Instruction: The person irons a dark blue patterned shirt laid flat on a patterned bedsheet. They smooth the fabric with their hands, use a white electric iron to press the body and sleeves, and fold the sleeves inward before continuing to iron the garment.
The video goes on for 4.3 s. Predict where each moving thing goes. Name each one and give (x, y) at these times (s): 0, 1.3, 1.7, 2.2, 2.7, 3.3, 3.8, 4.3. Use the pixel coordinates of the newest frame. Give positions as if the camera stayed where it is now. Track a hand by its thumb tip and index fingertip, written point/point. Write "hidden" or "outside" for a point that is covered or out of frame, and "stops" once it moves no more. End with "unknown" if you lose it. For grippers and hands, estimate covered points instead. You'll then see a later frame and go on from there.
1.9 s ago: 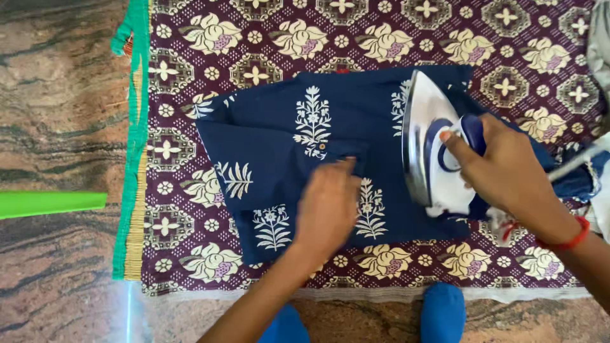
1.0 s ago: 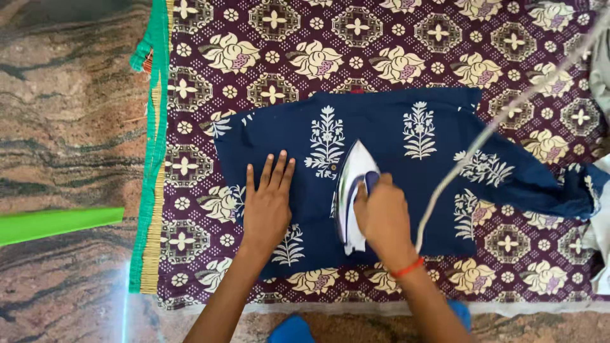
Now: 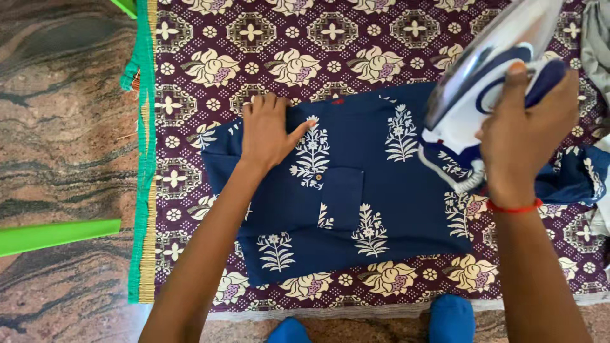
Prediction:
white and purple electric iron: (491, 81) (446, 156) (447, 166) (438, 162) (326, 170) (281, 180) (312, 41) (321, 19)
dark blue patterned shirt: (367, 181) (359, 173) (359, 173) (350, 181) (322, 180) (316, 182) (330, 172) (329, 167)
left hand: (310, 122)/(284, 104) (268, 261)/(286, 228) (228, 267)/(255, 236) (320, 206)/(317, 181) (242, 202)/(231, 197) (238, 182)/(231, 188) (246, 176)/(240, 188) (242, 174)/(237, 176)
right hand: (512, 65)/(519, 86) (445, 138)/(467, 148) (444, 140)/(467, 152) (444, 137)/(465, 148) (355, 135)/(375, 148) (311, 150)/(328, 157) (347, 47)/(360, 39) (341, 31)/(371, 9)

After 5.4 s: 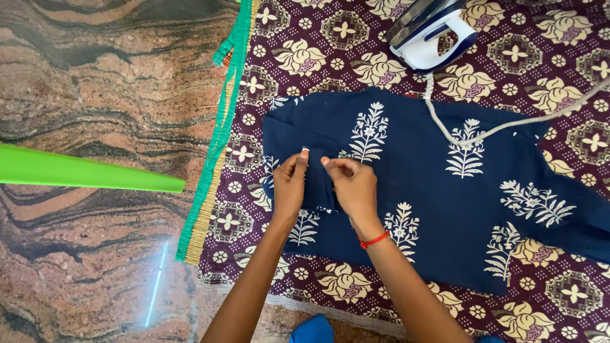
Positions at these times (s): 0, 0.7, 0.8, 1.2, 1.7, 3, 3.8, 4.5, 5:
white and purple electric iron: (431, 34) (431, 34) (431, 34) (431, 34) (431, 34) (369, 113) (330, 159) (327, 188) (352, 210)
left hand: (304, 152)/(308, 171) (306, 157)/(303, 155) (306, 157)/(304, 155) (301, 162)/(291, 153) (325, 189)/(333, 162) (323, 230)/(320, 206) (307, 232)/(311, 209) (233, 198)/(238, 188) (222, 184)/(227, 175)
right hand: (327, 157)/(330, 165) (342, 151)/(345, 156) (335, 150)/(345, 156) (331, 147)/(344, 150) (460, 76)/(495, 70) (373, 89)/(391, 79) (315, 174)/(325, 155) (312, 203)/(323, 184) (333, 227)/(345, 211)

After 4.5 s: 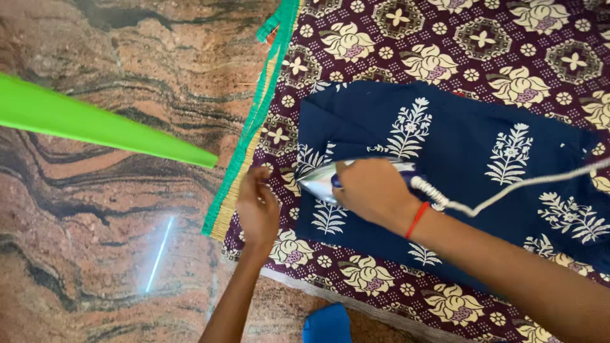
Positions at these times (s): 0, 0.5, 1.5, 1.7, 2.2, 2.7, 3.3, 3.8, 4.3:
white and purple electric iron: (355, 179) (378, 204) (350, 141) (347, 153) (357, 152) (394, 120) (329, 145) (334, 160) (341, 160)
left hand: (260, 183)/(265, 173) (251, 167)/(257, 159) (292, 183)/(300, 167) (296, 161)/(302, 153) (303, 158)/(292, 159) (299, 153)/(294, 157) (297, 161)/(293, 165) stops
right hand: (338, 193)/(350, 175) (357, 219)/(369, 204) (353, 177)/(355, 162) (352, 184)/(351, 169) (355, 189)/(360, 166) (388, 153)/(388, 142) (330, 185)/(333, 168) (325, 189)/(340, 174) (332, 188)/(349, 177)

